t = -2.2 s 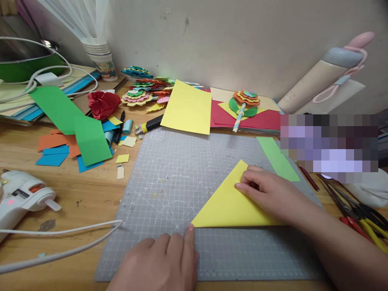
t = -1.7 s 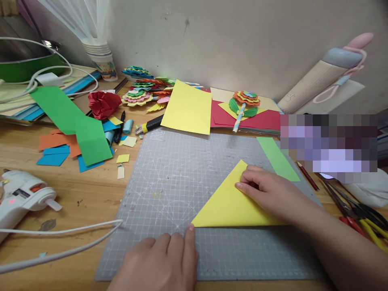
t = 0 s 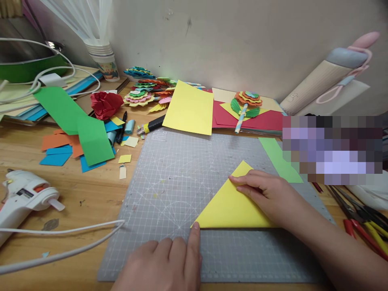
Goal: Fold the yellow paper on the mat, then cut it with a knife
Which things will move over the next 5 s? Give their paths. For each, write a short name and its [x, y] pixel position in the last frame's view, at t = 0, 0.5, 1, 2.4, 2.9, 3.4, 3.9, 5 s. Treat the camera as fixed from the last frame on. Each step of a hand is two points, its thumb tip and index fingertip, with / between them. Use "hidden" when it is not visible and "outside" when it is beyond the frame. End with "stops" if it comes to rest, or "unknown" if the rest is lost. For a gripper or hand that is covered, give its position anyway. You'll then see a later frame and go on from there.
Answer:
left hand: [181, 249]/[197, 229] [181, 251]/[195, 229] [187, 252]/[194, 232] [176, 250]/[190, 233] [175, 250]/[191, 234] [174, 251]/[190, 235] [175, 250]/[190, 235] [174, 250]/[202, 223]
right hand: [239, 184]/[227, 181] [240, 185]/[229, 181] [240, 184]/[229, 182] [241, 184]/[229, 181] [241, 184]/[231, 179] [241, 184]/[235, 184] [241, 184]/[234, 183] [241, 184]/[229, 181]

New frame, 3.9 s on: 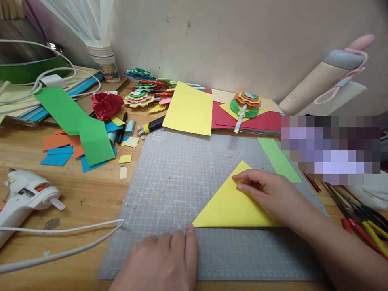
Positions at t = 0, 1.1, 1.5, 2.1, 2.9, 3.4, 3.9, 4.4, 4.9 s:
yellow paper with a pointed, slanted cut: [236, 202] [236, 202] [236, 202] [243, 203] [242, 202] [254, 196] [251, 201] stops
left hand: [175, 249]/[190, 234] [174, 249]/[201, 222] [174, 248]/[196, 223] [204, 207]/[194, 215] [218, 201]/[225, 194] stops
right hand: [240, 183]/[234, 183] [240, 184]/[229, 181] [240, 184]/[229, 180] [239, 184]/[228, 179] [241, 185]/[236, 180] [225, 252]/[208, 226] [198, 260]/[187, 230] [231, 250]/[215, 223] [294, 246]/[271, 226]

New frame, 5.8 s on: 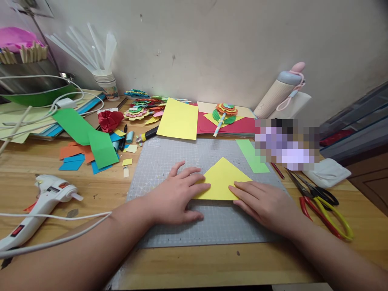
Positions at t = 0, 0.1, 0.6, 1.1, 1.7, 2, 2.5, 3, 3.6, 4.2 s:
yellow paper with a pointed, slanted cut: [222, 182] [220, 179] [218, 170] [216, 176] [211, 169] [202, 171] [206, 174] [221, 179] [198, 206] [196, 208]
left hand: [204, 216]/[211, 188] [200, 198]/[205, 196] [200, 193]/[198, 199] [199, 197]/[201, 197] [187, 176]/[190, 180] [195, 186]/[199, 188] [194, 186]/[189, 191] [166, 194]/[162, 206] [180, 212]/[180, 216] [176, 208]/[180, 204]
right hand: [236, 200]/[230, 190] [237, 195]/[230, 187] [210, 196]/[206, 198] [248, 185]/[247, 189] [232, 182]/[226, 182] [210, 188]/[205, 190] [225, 185]/[214, 187] [249, 190]/[240, 192] [227, 200]/[217, 199] [220, 198]/[216, 195]

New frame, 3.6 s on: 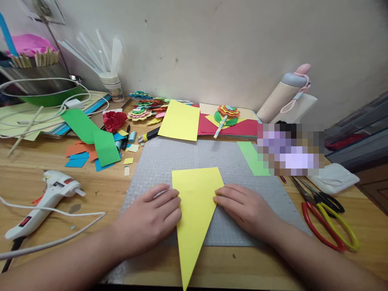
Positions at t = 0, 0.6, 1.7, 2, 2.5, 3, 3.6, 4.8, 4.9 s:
yellow paper with a pointed, slanted cut: [195, 206] [193, 208] [194, 209] [195, 188] [188, 179] [187, 180] [185, 182] stops
left hand: [176, 211]/[177, 215] [173, 207]/[178, 203] [171, 208]/[175, 206] [173, 198]/[171, 202] [177, 193]/[169, 200] [177, 193]/[165, 200] [174, 196]/[176, 196] [170, 195]/[174, 184] [171, 194]/[175, 184]
right hand: [224, 202]/[214, 200] [218, 199]/[214, 196] [224, 199]/[217, 198] [221, 193]/[222, 196] [204, 187]/[214, 194] [200, 180]/[200, 172] [198, 179]/[188, 174] stops

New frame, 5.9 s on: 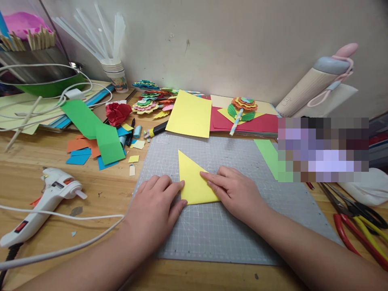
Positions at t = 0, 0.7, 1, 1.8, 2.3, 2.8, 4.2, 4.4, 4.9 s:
yellow paper with a pointed, slanted cut: [196, 185] [203, 185] [204, 185] [206, 186] [206, 184] [208, 185] [205, 186] stops
left hand: [183, 199]/[184, 186] [181, 198]/[187, 185] [182, 198]/[186, 185] [194, 200]/[188, 192] [198, 199]/[210, 198] [198, 198]/[210, 198] [162, 210]/[185, 209] [152, 214]/[178, 209] [189, 200]/[195, 164]
right hand: [211, 181]/[201, 175] [189, 229]/[186, 203] [217, 223]/[208, 201] [238, 203]/[230, 201] [225, 210]/[213, 209] [267, 206]/[248, 203] [250, 209]/[230, 200] [251, 210]/[231, 200] [220, 203]/[223, 185]

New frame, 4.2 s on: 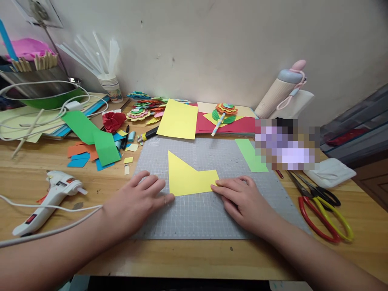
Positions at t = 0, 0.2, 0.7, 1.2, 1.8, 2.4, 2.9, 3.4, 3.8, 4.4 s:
yellow paper with a pointed, slanted cut: [190, 179] [189, 180] [190, 181] [192, 184] [191, 184] [186, 203] [202, 199] [201, 178] [199, 173] [199, 174]
left hand: [153, 200]/[173, 199] [144, 204]/[167, 200] [177, 192]/[181, 162] [188, 194]/[199, 168] [188, 165]/[187, 160] [161, 186]/[166, 167] [179, 194]/[183, 193] [178, 188]/[171, 194] [175, 184]/[167, 190] [174, 185]/[195, 182]
right hand: [227, 196]/[211, 190] [228, 196]/[212, 190] [204, 194]/[206, 179] [206, 194]/[202, 186] [220, 188]/[206, 173] [204, 200]/[184, 194] [217, 197]/[198, 193] [213, 184]/[209, 185] [209, 178]/[220, 187] [211, 177]/[220, 180]

